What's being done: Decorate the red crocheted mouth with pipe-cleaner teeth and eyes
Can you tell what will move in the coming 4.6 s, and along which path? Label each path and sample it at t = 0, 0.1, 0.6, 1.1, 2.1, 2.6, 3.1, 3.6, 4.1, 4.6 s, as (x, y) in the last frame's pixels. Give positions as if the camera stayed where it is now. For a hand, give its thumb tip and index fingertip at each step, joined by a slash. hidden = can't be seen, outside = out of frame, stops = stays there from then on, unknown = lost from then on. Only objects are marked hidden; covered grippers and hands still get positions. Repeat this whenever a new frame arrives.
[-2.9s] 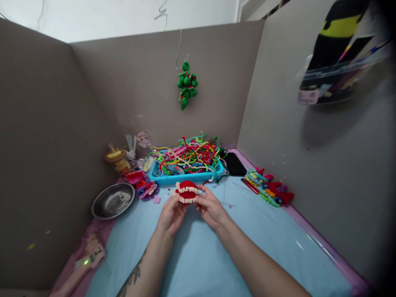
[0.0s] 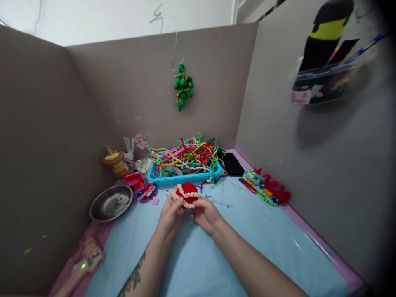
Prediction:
left hand: (184, 197)/(180, 185) (184, 197)/(180, 184) (184, 197)/(181, 185) (184, 197)/(181, 185) (179, 194)/(180, 189) (180, 195)/(181, 190) (187, 199)/(178, 184) (186, 198)/(171, 184) (189, 201)/(177, 185) (190, 202)/(179, 186)
right hand: (193, 204)/(190, 196) (193, 204)/(190, 196) (192, 202)/(190, 195) (192, 202)/(189, 196) (190, 197)/(188, 197) (187, 200)/(187, 194) (192, 195)/(192, 194) (194, 196)/(197, 192) (194, 198)/(191, 198) (195, 200)/(191, 198)

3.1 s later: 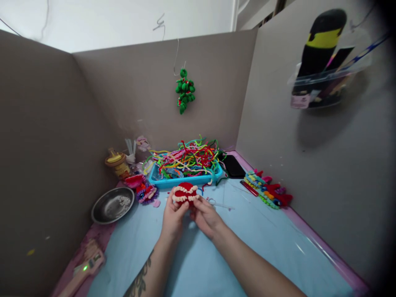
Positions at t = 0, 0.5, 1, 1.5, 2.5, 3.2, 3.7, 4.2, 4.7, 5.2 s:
red crocheted mouth with white teeth: (185, 194) (184, 194) (186, 195) (186, 195) (190, 205) (187, 211) stops
left hand: (189, 202)/(179, 186) (188, 200)/(173, 186) (190, 204)/(179, 187) (192, 204)/(181, 188) (180, 199)/(178, 187) (186, 207)/(184, 189) (190, 208)/(185, 190) stops
right hand: (194, 198)/(193, 196) (196, 198)/(198, 194) (196, 201)/(192, 200) (196, 202)/(192, 201) (197, 203)/(193, 192) (198, 207)/(194, 204) (198, 211)/(194, 211) (198, 211)/(194, 212) (198, 210)/(192, 211) (198, 207)/(192, 204)

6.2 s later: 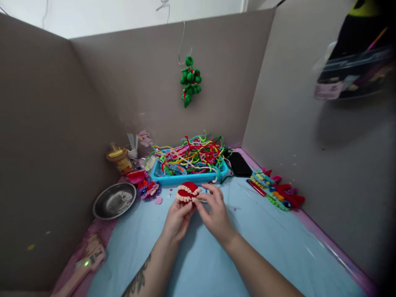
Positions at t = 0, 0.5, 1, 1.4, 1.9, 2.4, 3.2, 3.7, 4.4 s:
red crocheted mouth with white teeth: (188, 192) (191, 194) (192, 193) (190, 193) (188, 193) (188, 192) (193, 198) stops

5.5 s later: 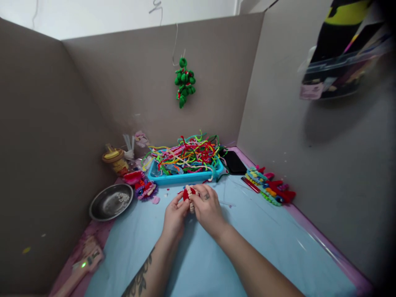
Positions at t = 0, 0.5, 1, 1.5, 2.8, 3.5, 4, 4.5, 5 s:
red crocheted mouth with white teeth: (189, 196) (189, 196) (191, 197) (188, 195) (184, 193) (185, 189) (191, 195) (193, 196) (190, 190)
left hand: (191, 200)/(188, 190) (190, 199)/(186, 191) (191, 199)/(187, 192) (189, 198)/(186, 189) (191, 202)/(185, 190) (183, 199)/(180, 189) (188, 206)/(192, 196) (187, 200)/(193, 195) (177, 194)/(182, 192)
right hand: (193, 199)/(187, 194) (197, 196)/(191, 194) (195, 198)/(189, 199) (199, 195)/(192, 193) (193, 198)/(190, 196) (192, 198)/(195, 191) (199, 197)/(198, 192) (200, 196)/(196, 192) (198, 193)/(201, 186)

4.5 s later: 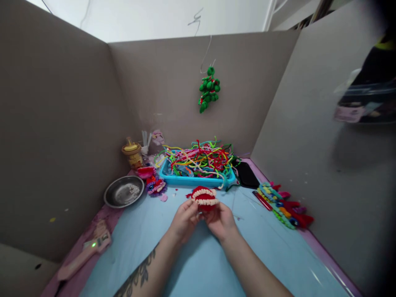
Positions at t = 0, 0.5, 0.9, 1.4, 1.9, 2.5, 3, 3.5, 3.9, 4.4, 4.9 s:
red crocheted mouth with white teeth: (204, 199) (201, 192) (200, 193) (198, 197) (192, 210) stops
left hand: (199, 202)/(205, 199) (188, 194)/(193, 194) (190, 195)/(192, 188) (194, 206)/(193, 191) (186, 221)/(188, 207) (190, 227)/(189, 193) (185, 202)/(184, 188) (174, 204)/(181, 197) (180, 196)/(182, 188) (179, 195)/(176, 188) (170, 192)/(166, 183)
right hand: (210, 201)/(207, 196) (210, 198)/(213, 191) (211, 198)/(213, 191) (213, 194)/(209, 194) (203, 213)/(198, 202) (215, 208)/(205, 202) (211, 205)/(205, 199) (214, 204)/(207, 201) (212, 199)/(210, 197) (229, 199)/(229, 193) (261, 190)/(263, 186)

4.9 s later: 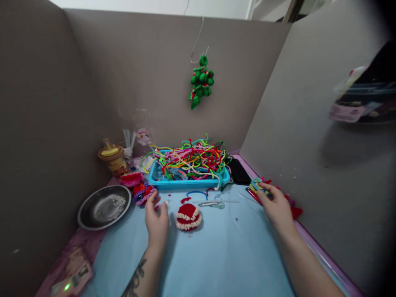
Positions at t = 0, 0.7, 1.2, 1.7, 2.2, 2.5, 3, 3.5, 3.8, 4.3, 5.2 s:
left hand: (163, 202)/(157, 192) (172, 210)/(179, 204) (169, 205)/(175, 202) (168, 207)/(176, 203) (170, 208)/(178, 203) stops
right hand: (258, 190)/(258, 184) (181, 182)/(173, 183) (196, 158)/(193, 155) (159, 174)/(153, 176) (169, 167)/(169, 159) (166, 174)/(167, 163) (169, 164)/(171, 165) (169, 168)/(172, 165) stops

